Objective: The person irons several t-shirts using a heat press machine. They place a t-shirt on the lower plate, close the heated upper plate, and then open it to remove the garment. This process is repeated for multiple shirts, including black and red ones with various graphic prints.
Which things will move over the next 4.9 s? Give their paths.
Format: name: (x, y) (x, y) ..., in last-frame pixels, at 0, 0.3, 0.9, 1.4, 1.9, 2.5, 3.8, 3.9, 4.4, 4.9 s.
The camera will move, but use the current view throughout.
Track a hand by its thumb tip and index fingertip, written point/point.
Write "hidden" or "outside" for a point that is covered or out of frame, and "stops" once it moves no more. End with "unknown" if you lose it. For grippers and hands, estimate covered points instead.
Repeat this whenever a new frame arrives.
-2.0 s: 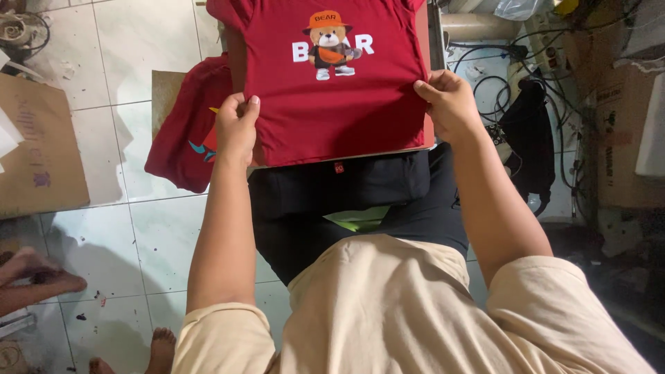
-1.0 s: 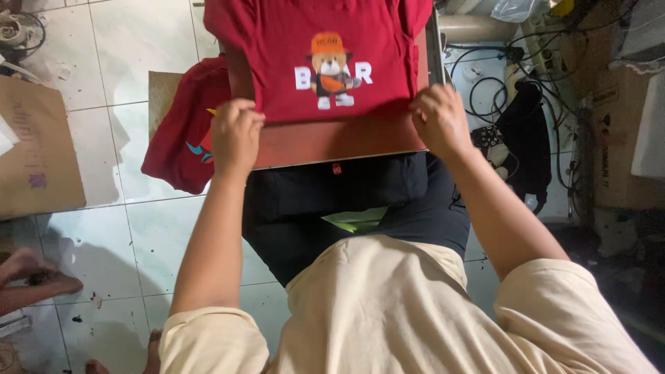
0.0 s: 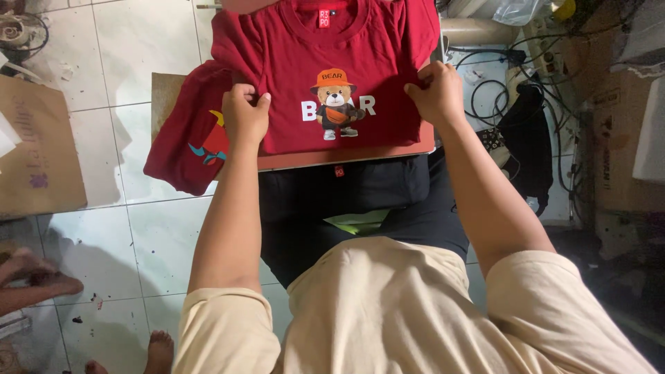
red t-shirt with bear print: (332, 78) (335, 80) (334, 36) (336, 107) (338, 109) (341, 156) (341, 182) (341, 181) (340, 164) (339, 148)
black t-shirt: (341, 187) (341, 187) (341, 187) (341, 187) (341, 187) (341, 187) (341, 208) (342, 209) (341, 196) (337, 179)
left hand: (267, 96)/(255, 92) (262, 95)/(246, 78) (230, 56)/(227, 53) (258, 144)/(261, 131) (265, 142)/(267, 128) (270, 187)/(270, 180) (288, 170)/(284, 157) (289, 169)/(284, 157) (284, 150)/(281, 139) (305, 147)/(310, 135)
right hand: (407, 89)/(420, 79) (417, 90)/(418, 64) (448, 44)/(456, 34) (424, 133)/(421, 120) (414, 134)/(413, 122) (419, 178)/(421, 171) (396, 163)/(399, 150) (396, 162)/(399, 149) (396, 139)/(399, 126) (385, 136)/(376, 125)

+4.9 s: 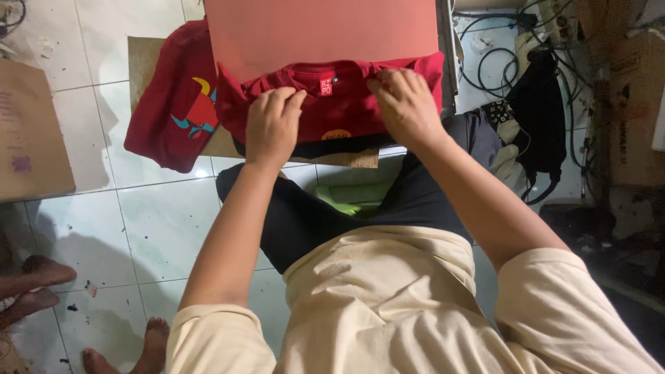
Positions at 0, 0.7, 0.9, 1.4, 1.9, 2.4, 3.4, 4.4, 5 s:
red t-shirt with bear print: (332, 106) (334, 114) (335, 116) (336, 114) (335, 116) (332, 113) (305, 124) (333, 112) (333, 112)
red t-shirt with bull print: (177, 100) (177, 100) (177, 100) (177, 100) (177, 100) (177, 100) (177, 100) (178, 85) (66, 156)
left hand: (295, 106)/(299, 91) (297, 123)/(296, 108) (280, 118)/(278, 97) (245, 103)/(243, 101) (286, 109)/(288, 91) (293, 121)/(287, 105) (288, 140)/(278, 123) (180, 152)/(181, 152) outside
right hand: (385, 91)/(375, 78) (381, 115)/(380, 98) (395, 99)/(393, 74) (421, 79)/(422, 80) (380, 106)/(378, 85) (386, 114)/(389, 97) (374, 127)/(377, 109) (216, 111)/(216, 110) (120, 87)/(112, 85)

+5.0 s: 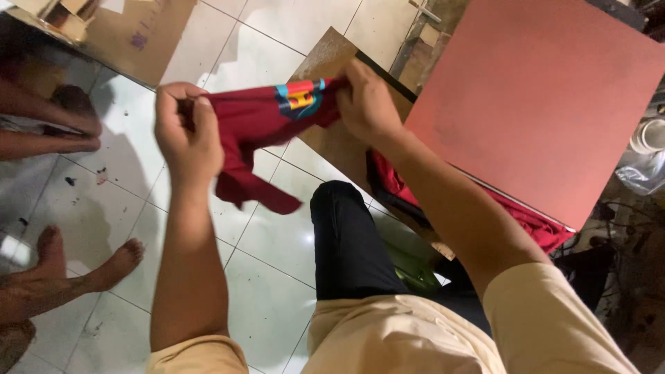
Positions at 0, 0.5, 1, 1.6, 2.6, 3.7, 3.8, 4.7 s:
red t-shirt with bull print: (279, 119) (442, 183) (588, 126) (509, 135) (595, 153) (534, 214) (579, 204) (612, 113)
left hand: (204, 100)/(203, 98) (342, 110)/(349, 103) (444, 108)/(478, 105) (415, 124)/(403, 113) (473, 98)/(465, 85) (449, 134)/(441, 135) (479, 122)/(472, 130) (553, 49)/(517, 13)
right hand: (346, 91)/(341, 85) (551, 211)/(552, 192) outside (556, 218)/(571, 218) outside (661, 257)/outside outside outside

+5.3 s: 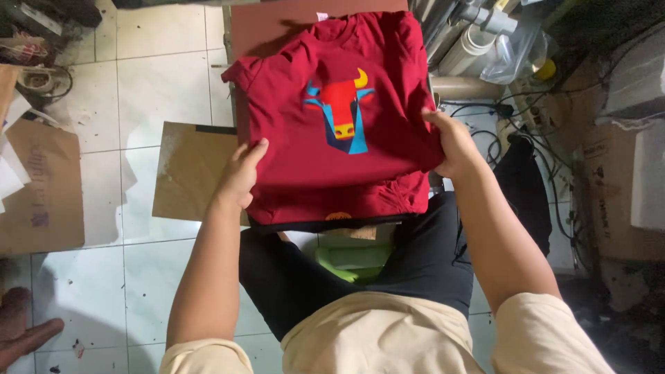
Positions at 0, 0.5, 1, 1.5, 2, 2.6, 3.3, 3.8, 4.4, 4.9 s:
red t-shirt with bull print: (338, 109) (347, 106) (337, 59) (328, 76) (330, 97) (332, 107) (332, 106) (335, 128) (335, 141) (333, 142)
left hand: (267, 132)/(259, 131) (180, 129)/(185, 99) (180, 69)/(184, 55) (242, 112)/(236, 116) (240, 139)/(240, 145) (252, 159)/(238, 167) (259, 160)/(251, 167) (262, 185)/(250, 192) (261, 198)/(242, 198) (317, 196)/(308, 167)
right hand: (421, 118)/(419, 118) (487, 92)/(504, 51) (459, 62)/(478, 15) (405, 111)/(411, 103) (416, 136)/(423, 132) (419, 157)/(432, 150) (414, 148)/(422, 149) (414, 175)/(423, 181) (415, 196)/(426, 186) (369, 196)/(374, 164)

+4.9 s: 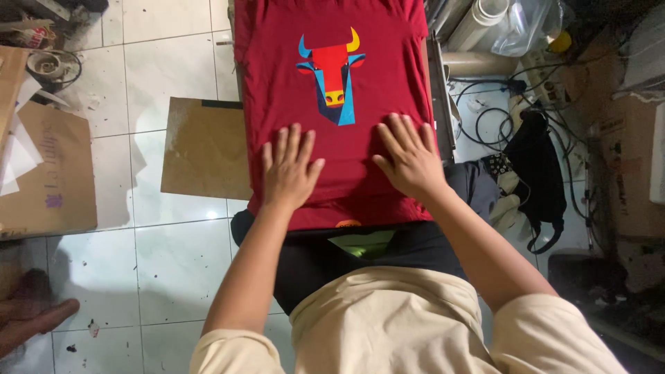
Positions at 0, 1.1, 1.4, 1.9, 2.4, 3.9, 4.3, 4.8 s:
red t-shirt with bull print: (337, 102) (319, 58) (319, 30) outside (319, 35) hidden hidden hidden
salmon-pink heat press lower plate: (337, 102) (334, 92) (333, 76) (328, 47) (330, 43) hidden hidden hidden
left hand: (321, 159)/(312, 130) (281, 184)/(255, 150) (279, 165)/(252, 131) (274, 131)/(249, 96) (274, 124)/(249, 90) (327, 60)/(313, 39) unknown
right hand: (374, 157)/(379, 124) (410, 174)/(429, 128) (409, 155)/(427, 109) (403, 119)/(421, 73) (403, 114)/(420, 69) (367, 71)/(365, 47) unknown

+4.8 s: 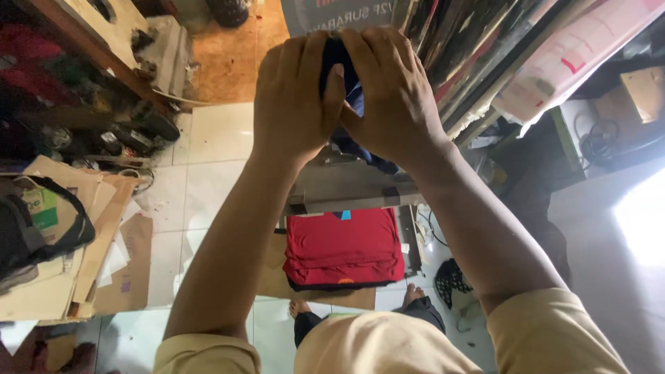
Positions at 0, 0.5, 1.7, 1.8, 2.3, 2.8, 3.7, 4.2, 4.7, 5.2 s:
heat press upper plate with blue cloth-wrapped handle: (348, 166) (347, 205) (349, 184) (353, 184) (349, 184) (342, 188) (343, 182) (348, 175) (353, 155) (343, 161)
right hand: (337, 80)/(342, 29) (354, 183)/(357, 149) (359, 259)/(357, 257) (358, 258)/(358, 256) (357, 268)/(356, 256) (360, 268)/(360, 256) (364, 257)/(363, 236) (364, 126)/(364, 96) (367, 60)/(368, 21) (397, 198)/(396, 191)

